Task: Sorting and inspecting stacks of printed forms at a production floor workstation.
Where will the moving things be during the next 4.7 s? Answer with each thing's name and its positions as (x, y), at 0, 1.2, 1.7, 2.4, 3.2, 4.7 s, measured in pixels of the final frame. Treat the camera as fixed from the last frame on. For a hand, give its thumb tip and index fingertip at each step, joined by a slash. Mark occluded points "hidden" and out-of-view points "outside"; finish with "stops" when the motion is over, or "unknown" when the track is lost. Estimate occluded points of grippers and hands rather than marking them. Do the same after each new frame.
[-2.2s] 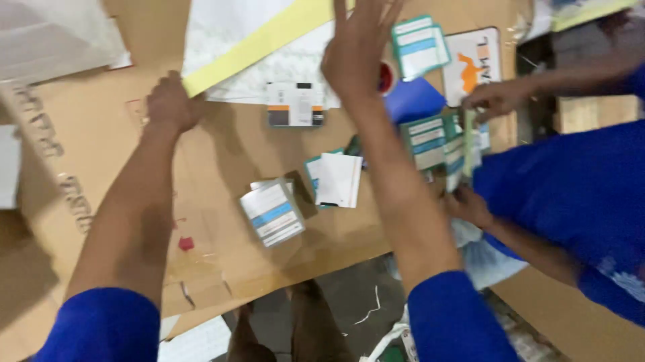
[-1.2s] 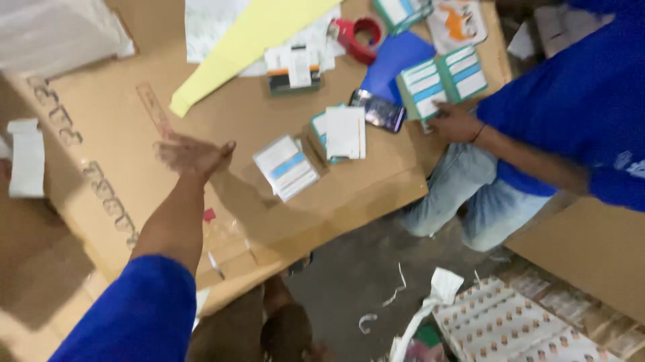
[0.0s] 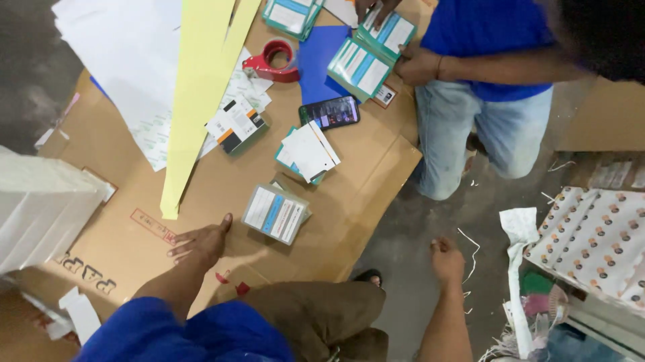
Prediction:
thin bundle of printed forms: hidden hidden hidden hidden (291, 206) (299, 189)
left hand: (230, 218)/(170, 242) (241, 199)/(221, 212) (233, 193)/(229, 207) (228, 204)/(228, 216) (284, 237)/(303, 202) (292, 205)/(307, 167)
right hand: (433, 245)/(439, 242) (360, 319)/(364, 309) (376, 334)/(388, 337) (369, 332)/(378, 332) (365, 333)/(374, 333) (373, 340)/(382, 338)

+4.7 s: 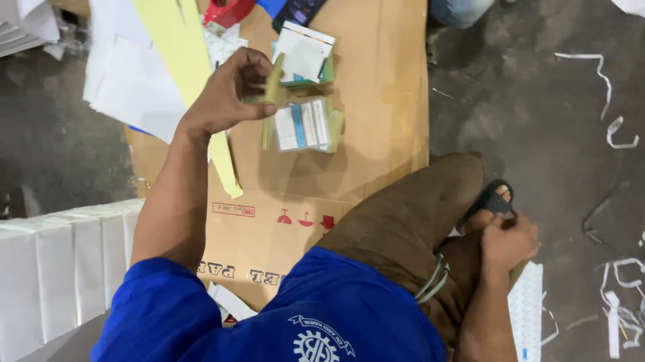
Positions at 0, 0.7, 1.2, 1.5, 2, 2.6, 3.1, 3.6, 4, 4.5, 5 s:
thin bundle of printed forms: (272, 99) (341, 177) (330, 187) (320, 178) (289, 185) (246, 149) (255, 134) (200, 148) (199, 165) stops
single blue-striped printed form: hidden hidden (350, 196) (360, 189) (353, 184) (315, 110) (320, 111) (310, 113) stops
left hand: (273, 115)/(267, 73) (345, 177)/(345, 145) (334, 177)/(343, 151) (317, 165)/(335, 147) (288, 175)/(303, 153) (272, 161)/(242, 133) (279, 142)/(246, 124) (229, 147)/(185, 140) (217, 157)/(178, 153) (223, 157)/(192, 150) (231, 132)/(197, 112)
right hand: (496, 214)/(509, 208) (333, 213)/(345, 177) (347, 219)/(352, 188) (365, 207)/(367, 181) (361, 176)/(362, 162) (316, 123)/(324, 119) (329, 125)/(336, 126) (324, 133)/(330, 129) (324, 134)/(332, 128) (336, 130)/(341, 127) (342, 134)/(347, 122)

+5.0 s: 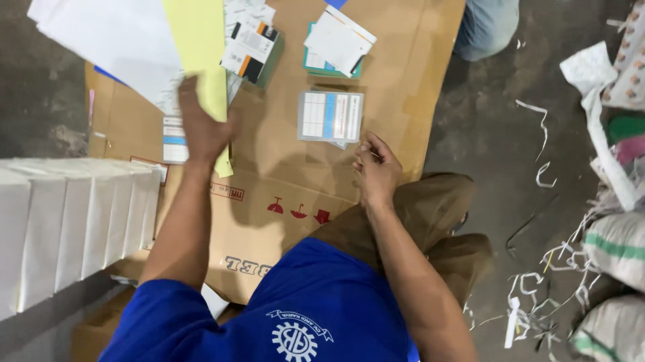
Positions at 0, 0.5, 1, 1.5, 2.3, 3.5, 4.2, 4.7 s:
thick stack of printed forms: (331, 120) (331, 120) (331, 120) (324, 114) (306, 170) (324, 121) (299, 184) (307, 183)
left hand: (236, 114)/(200, 80) (320, 147)/(349, 83) (322, 145)/(354, 82) (303, 124)/(297, 121) (283, 180)/(283, 176) (298, 136)/(300, 130) (285, 202)/(286, 200) (295, 202)/(293, 198)
right hand: (365, 146)/(368, 134) (381, 161)/(384, 149) (367, 153)/(374, 142) (348, 135)/(357, 122) (328, 188)/(338, 172) (347, 142)/(354, 124) (322, 191)/(329, 175) (327, 188)/(335, 171)

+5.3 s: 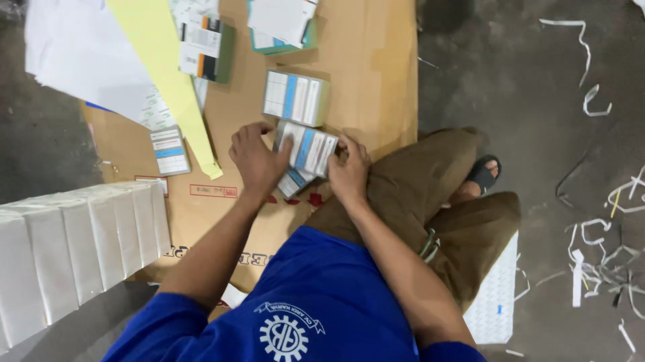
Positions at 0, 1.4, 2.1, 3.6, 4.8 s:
thick stack of printed forms: (304, 153) (304, 166) (303, 172) stops
small bundle of printed forms: hidden hidden hidden (316, 100) (299, 102)
left hand: (289, 140)/(271, 130) (312, 203)/(284, 141) (312, 137)/(289, 109) (302, 114)/(296, 101) (312, 126)/(295, 100)
right hand: (333, 158)/(342, 137) (316, 157)/(312, 135) (334, 148)/(334, 129) (319, 129)/(323, 103) (315, 111)/(319, 110)

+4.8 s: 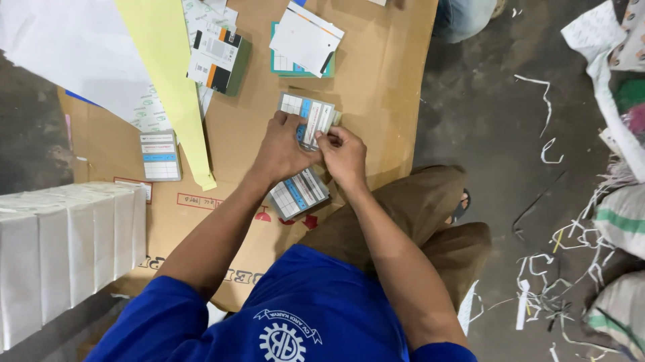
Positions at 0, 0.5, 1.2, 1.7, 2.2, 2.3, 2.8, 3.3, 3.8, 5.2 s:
thick stack of printed forms: (299, 193) (299, 193) (299, 193) (299, 193) (299, 193) (299, 193) (314, 178) (302, 182) (300, 184) (393, 200)
small bundle of printed forms: (310, 125) (251, 123) (170, 133) (171, 155) (165, 150) stops
left hand: (317, 147)/(300, 120) (265, 133)/(248, 114) (147, 145)/(150, 140) (147, 168)/(150, 169) (142, 151)/(124, 149) (169, 146)/(149, 136) (319, 206)/(295, 155) (298, 189)/(269, 181) (290, 191)/(292, 191) (376, 222)/(374, 194)
right hand: (319, 133)/(321, 132) (321, 136)/(323, 131) (301, 163)/(302, 147) (339, 176)/(338, 165) (350, 179)/(353, 166) (346, 183)/(352, 167) (328, 191)/(337, 167) (320, 187)/(325, 164) (319, 188)/(325, 169) (415, 192)/(378, 172)

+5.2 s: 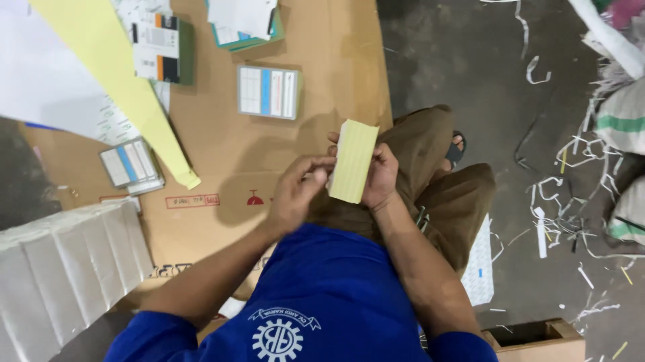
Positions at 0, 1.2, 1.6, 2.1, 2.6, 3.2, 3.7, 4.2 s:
thick stack of printed forms: (354, 161) (344, 168) (342, 168) (341, 170) (340, 171) (337, 169) (335, 167) (324, 159)
left hand: (330, 183)/(326, 156) (327, 177)/(323, 169) (325, 178)/(322, 169) (324, 180)/(321, 170) (323, 181)/(320, 171) (330, 183)/(318, 169) (334, 183)/(316, 168) (325, 184)/(301, 154)
right hand: (371, 146)/(331, 135) (362, 150)/(323, 141) (360, 149)/(322, 141) (359, 150)/(320, 142) (359, 151)/(322, 142) (357, 151)/(321, 142) (356, 150)/(319, 142) (347, 152)/(330, 143)

